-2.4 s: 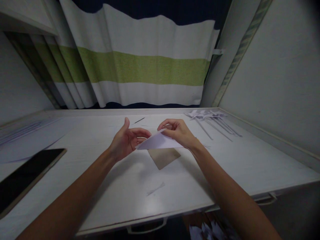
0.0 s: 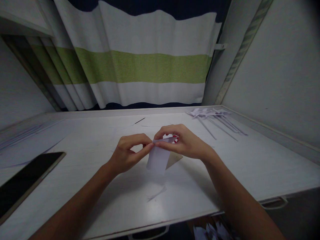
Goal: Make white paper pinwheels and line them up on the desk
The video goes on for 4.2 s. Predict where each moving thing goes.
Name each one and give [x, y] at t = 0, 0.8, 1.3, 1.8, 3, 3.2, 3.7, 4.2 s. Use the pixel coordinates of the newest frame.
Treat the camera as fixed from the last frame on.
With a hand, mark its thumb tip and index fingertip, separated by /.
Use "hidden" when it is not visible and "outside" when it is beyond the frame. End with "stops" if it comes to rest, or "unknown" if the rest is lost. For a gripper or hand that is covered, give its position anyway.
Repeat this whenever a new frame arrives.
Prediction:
folded white paper: [158, 157] [158, 147] [160, 138] [160, 143] [159, 145] [176, 128] [159, 140] [152, 135]
left hand: [152, 147]/[154, 149] [153, 144]/[152, 150] [148, 142]/[146, 148] [149, 139]/[153, 139] [149, 142]/[145, 151] [146, 140]/[145, 145] [150, 143]/[156, 139] [143, 133]/[126, 112]
right hand: [157, 146]/[155, 145] [162, 131]/[160, 135] [168, 123]/[169, 127] [155, 142]/[157, 144] [166, 125]/[168, 131] [183, 114]/[184, 121] [162, 129]/[161, 133] [163, 128]/[159, 122]

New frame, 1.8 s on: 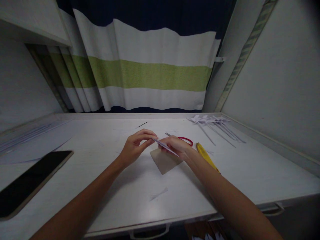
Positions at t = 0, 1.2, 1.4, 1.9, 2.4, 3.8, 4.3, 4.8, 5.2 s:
folded white paper: [164, 146] [162, 148] [178, 133] [162, 143] [157, 138] [145, 132] [132, 122] [136, 124] [141, 127]
red-handled scissors: [181, 140] [181, 140] [181, 140] [181, 140] [181, 140] hidden [163, 139] [154, 148] [155, 148]
left hand: [154, 141]/[158, 141] [154, 144]/[149, 153] [150, 142]/[149, 147] [155, 145]/[160, 142] [148, 135]/[134, 116] [144, 139]/[147, 129] [136, 131]/[132, 122] [140, 133]/[136, 124] [144, 136]/[141, 126]
right hand: [159, 145]/[161, 146] [169, 130]/[170, 135] [185, 120]/[186, 126] [165, 133]/[164, 136] [166, 132]/[163, 127] unknown

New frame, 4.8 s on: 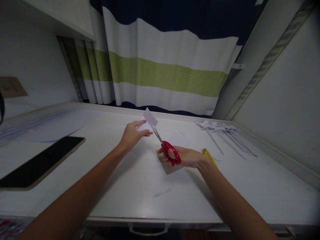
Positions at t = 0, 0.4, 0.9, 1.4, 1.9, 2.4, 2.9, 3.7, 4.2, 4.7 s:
folded white paper: [148, 121] [152, 124] [153, 124] [154, 123] [154, 124] [154, 124] [154, 124] [154, 123] [150, 122] [152, 125]
left hand: [151, 130]/[148, 121] [154, 133]/[152, 123] [156, 134]/[153, 123] [156, 133]/[154, 122] [155, 133]/[154, 122] [155, 133]/[154, 122] [154, 133]/[153, 122] [155, 132]/[154, 121] [146, 125]/[147, 120] [149, 130]/[150, 125]
right hand: [164, 155]/[162, 155] [166, 147]/[161, 154] [171, 142]/[161, 153] [167, 140]/[161, 153] [165, 140]/[161, 152] [165, 140]/[160, 152] [164, 141]/[161, 153] [164, 142]/[164, 153] [164, 149]/[167, 154] [159, 157]/[163, 145]

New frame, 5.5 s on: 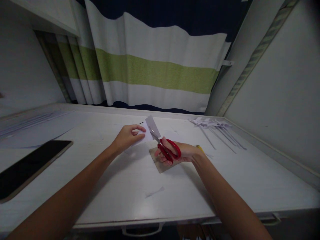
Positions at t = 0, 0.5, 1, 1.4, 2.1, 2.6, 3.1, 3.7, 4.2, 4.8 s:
folded white paper: [150, 130] [155, 133] [155, 133] [155, 134] [154, 133] [154, 133] [153, 132] [143, 128] [150, 132] [147, 131]
red-handled scissors: [164, 145] [164, 145] [165, 144] [165, 144] [164, 144] [164, 143] [163, 142] [165, 136] [162, 143] [166, 136]
left hand: [147, 136]/[146, 133] [151, 137]/[152, 131] [153, 139]/[153, 132] [152, 139]/[153, 132] [152, 139]/[153, 131] [153, 139]/[153, 131] [151, 138]/[152, 130] [141, 133]/[142, 125] [146, 137]/[148, 128] [143, 135]/[145, 127]
right hand: [161, 138]/[157, 156] [164, 133]/[154, 153] [166, 131]/[156, 153] [165, 132]/[156, 153] [163, 135]/[158, 153] [160, 136]/[160, 152] [160, 136]/[160, 151] [162, 139]/[164, 144] [156, 150]/[161, 151] [159, 137]/[163, 142]

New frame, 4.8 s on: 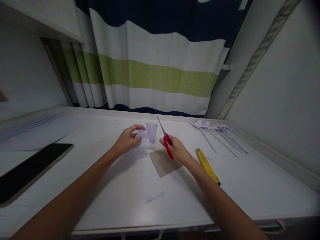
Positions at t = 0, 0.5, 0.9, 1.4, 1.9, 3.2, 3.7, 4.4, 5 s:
folded white paper: [148, 135] [149, 138] [151, 141] [154, 142] [157, 144] [153, 144] [155, 139] [156, 145] [155, 144]
red-handled scissors: [166, 140] [164, 147] [166, 147] [167, 147] [168, 144] [173, 141] [175, 149] [188, 149] [188, 149]
left hand: [143, 139]/[146, 130] [145, 139]/[148, 130] [151, 141]/[152, 132] [154, 142]/[154, 133] [157, 145]/[157, 134] [154, 142]/[154, 138] [155, 148]/[157, 131] [158, 143]/[157, 149] [155, 141]/[153, 135]
right hand: [159, 141]/[164, 145] [164, 136]/[157, 157] [167, 134]/[156, 156] [167, 134]/[158, 158] [172, 133]/[164, 158] [169, 140]/[173, 146] [169, 136]/[169, 141] [160, 140]/[158, 146] [160, 141]/[160, 144]

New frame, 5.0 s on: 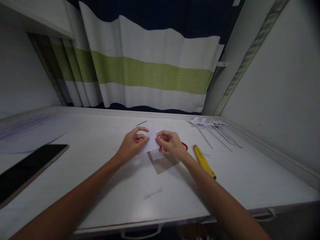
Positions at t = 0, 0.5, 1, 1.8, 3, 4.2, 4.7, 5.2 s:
folded white paper: [151, 141] [151, 137] [145, 133] stops
red-handled scissors: [183, 146] [183, 146] [172, 143] [154, 143] [152, 144] [151, 144] [152, 143] [171, 144]
left hand: [152, 139]/[150, 133] [151, 140]/[152, 135] [146, 136]/[146, 129] [144, 132]/[143, 125] [143, 134]/[144, 128] [142, 134]/[143, 127] [143, 134]/[144, 126] [141, 130]/[142, 124]
right hand: [157, 139]/[156, 141] [168, 135]/[168, 139] [173, 144]/[175, 145] [158, 146]/[154, 148] [157, 139]/[153, 150] [156, 140]/[153, 152] [156, 139]/[154, 150] [171, 145]/[175, 144]

